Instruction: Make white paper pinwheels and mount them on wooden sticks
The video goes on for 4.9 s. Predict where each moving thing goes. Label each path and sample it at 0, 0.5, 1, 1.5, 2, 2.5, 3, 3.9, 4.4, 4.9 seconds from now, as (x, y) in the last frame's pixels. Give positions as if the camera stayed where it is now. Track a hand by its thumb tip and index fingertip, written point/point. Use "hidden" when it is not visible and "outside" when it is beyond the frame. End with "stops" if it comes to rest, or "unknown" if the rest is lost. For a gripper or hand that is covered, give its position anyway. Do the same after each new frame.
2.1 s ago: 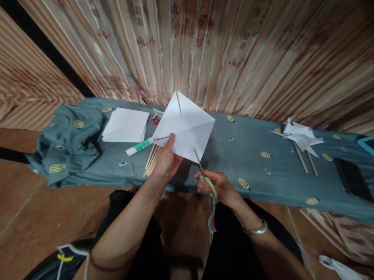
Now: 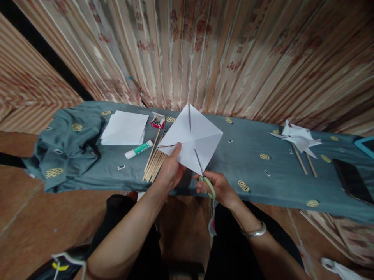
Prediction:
white paper square with diagonal slits: (191, 140) (191, 140) (192, 141) (192, 142) (192, 141) (175, 135) (204, 167) (178, 133) (184, 136) (185, 137)
scissors with pale green handles: (203, 176) (204, 176) (204, 176) (204, 176) (204, 175) (227, 175) (234, 161) (209, 177) (203, 180) (202, 179)
left hand: (181, 143)/(183, 138) (182, 144)/(184, 140) (181, 145)/(185, 140) (183, 145)/(186, 143) (182, 145)/(186, 141) (167, 139)/(169, 132) unknown
right hand: (195, 185)/(194, 180) (194, 184)/(195, 180) (195, 184)/(194, 180) (195, 184)/(193, 181) (194, 185)/(194, 182) (220, 183)/(217, 179) (220, 166)/(222, 159) (203, 182)/(200, 179) (195, 188)/(194, 188) (195, 185)/(193, 186)

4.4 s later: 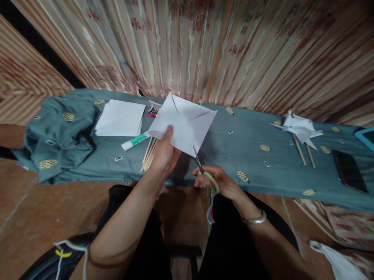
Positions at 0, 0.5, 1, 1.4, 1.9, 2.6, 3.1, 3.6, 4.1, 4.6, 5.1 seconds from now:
white paper square with diagonal slits: (182, 125) (184, 126) (184, 126) (182, 125) (181, 125) (188, 128) (187, 129) (190, 129) (194, 131) stops
left hand: (172, 126)/(173, 119) (173, 125)/(173, 120) (173, 127)/(174, 120) (173, 127)/(173, 119) (171, 127)/(172, 120) (176, 130)/(177, 122) (176, 131)/(177, 122) (179, 132)/(178, 124) (182, 134)/(182, 127) stops
right hand: (194, 178)/(193, 179) (194, 176)/(193, 177) (194, 176)/(192, 177) (194, 178)/(194, 176) (193, 178)/(193, 175) (194, 176)/(193, 173) (193, 175)/(194, 172) (194, 174)/(195, 172) (194, 174)/(194, 165) stops

